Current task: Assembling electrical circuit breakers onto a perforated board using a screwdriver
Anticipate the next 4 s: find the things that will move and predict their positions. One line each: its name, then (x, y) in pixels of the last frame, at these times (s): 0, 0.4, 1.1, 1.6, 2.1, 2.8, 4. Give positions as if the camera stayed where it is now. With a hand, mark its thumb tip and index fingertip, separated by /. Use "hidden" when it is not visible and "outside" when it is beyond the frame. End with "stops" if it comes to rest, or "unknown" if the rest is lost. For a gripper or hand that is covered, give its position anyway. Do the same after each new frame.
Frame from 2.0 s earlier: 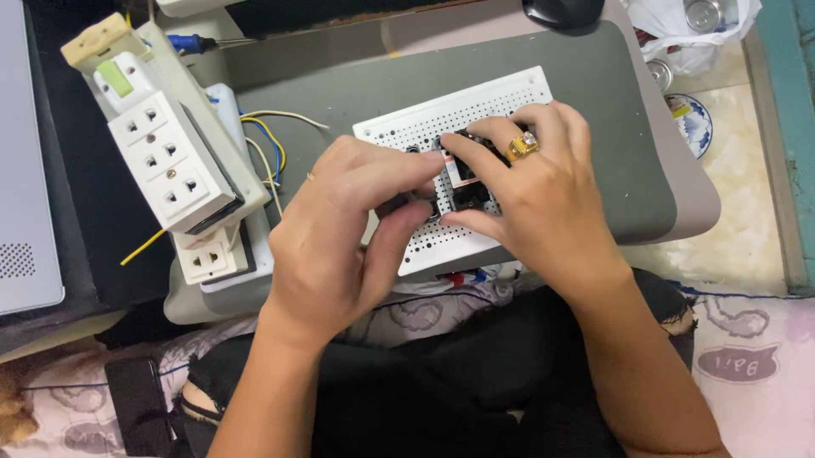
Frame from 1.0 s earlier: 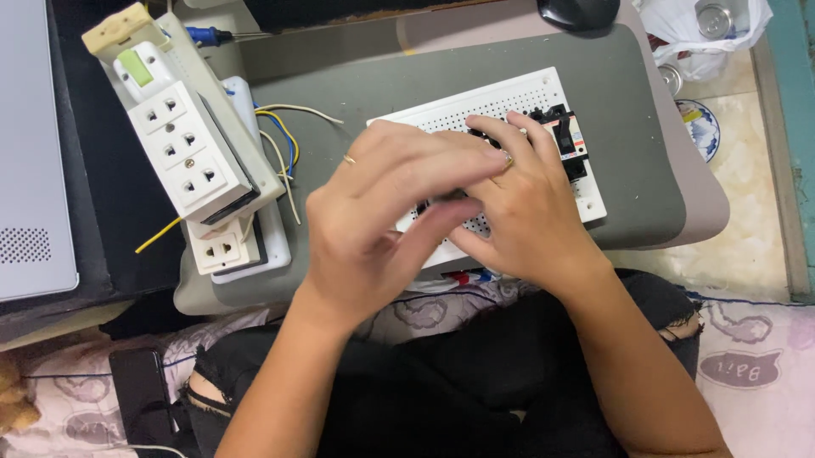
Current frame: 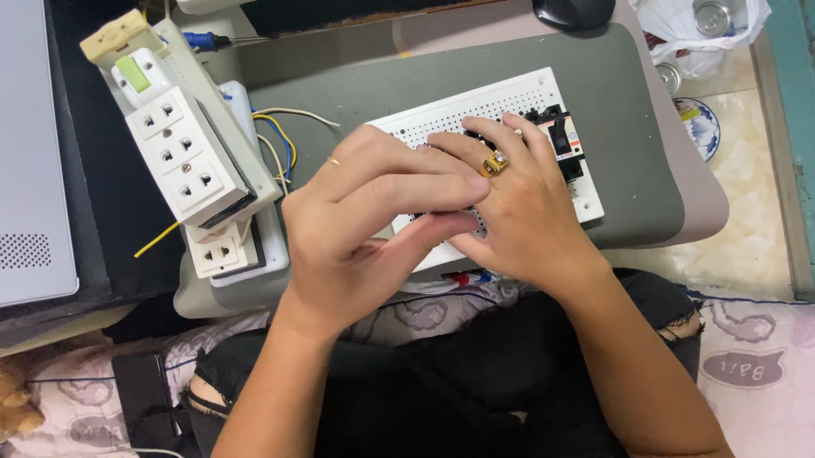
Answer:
left hand: (472, 207)/(474, 187) (476, 211)/(479, 186) (457, 215)/(480, 192) (471, 217)/(471, 189) (470, 213)/(477, 198) (466, 207)/(476, 194) (454, 212)/(486, 197)

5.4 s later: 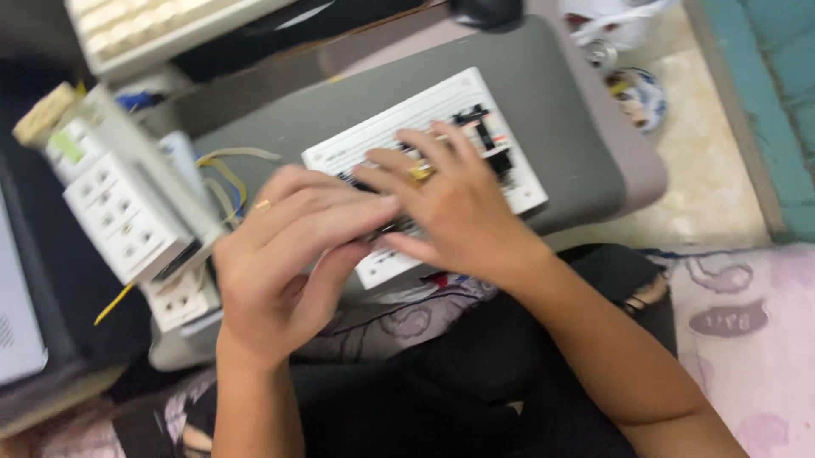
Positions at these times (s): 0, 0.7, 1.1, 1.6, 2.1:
black-handled screwdriver: (377, 233) (376, 228) (345, 227) stops
left hand: (367, 233)/(389, 202) (358, 226)/(357, 194) (323, 226)/(330, 193) (330, 226)/(335, 200) (327, 226)/(334, 201)
right hand: (377, 238)/(356, 168) (436, 211)/(436, 149) (665, 87)/(667, 88) (631, 128)/(635, 125) (615, 126)/(635, 121)

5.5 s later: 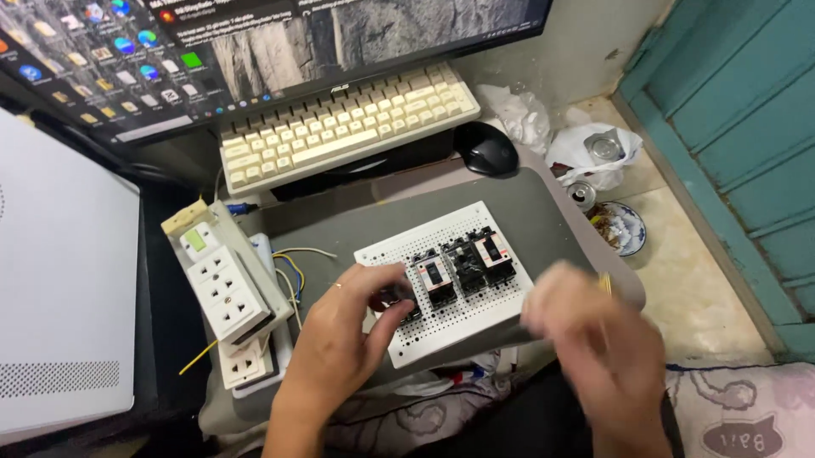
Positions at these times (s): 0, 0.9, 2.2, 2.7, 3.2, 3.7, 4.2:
white perforated board with circuit breakers: (442, 282) (441, 280) (444, 299) (434, 291) stops
black-handled screwdriver: (386, 299) (386, 292) hidden hidden (378, 315) (379, 319) (379, 322)
left hand: (410, 307)/(402, 269) (399, 292)/(418, 283) (406, 300)/(407, 327) (396, 302)/(409, 327) (397, 300)/(412, 319) (397, 302)/(401, 337) (398, 306)/(406, 331)
right hand: (555, 326)/(556, 342) (447, 284)/(452, 234) (415, 318)/(412, 270) (412, 318)/(405, 269) (448, 277)/(430, 248) (436, 279)/(418, 263) (439, 283)/(426, 257)

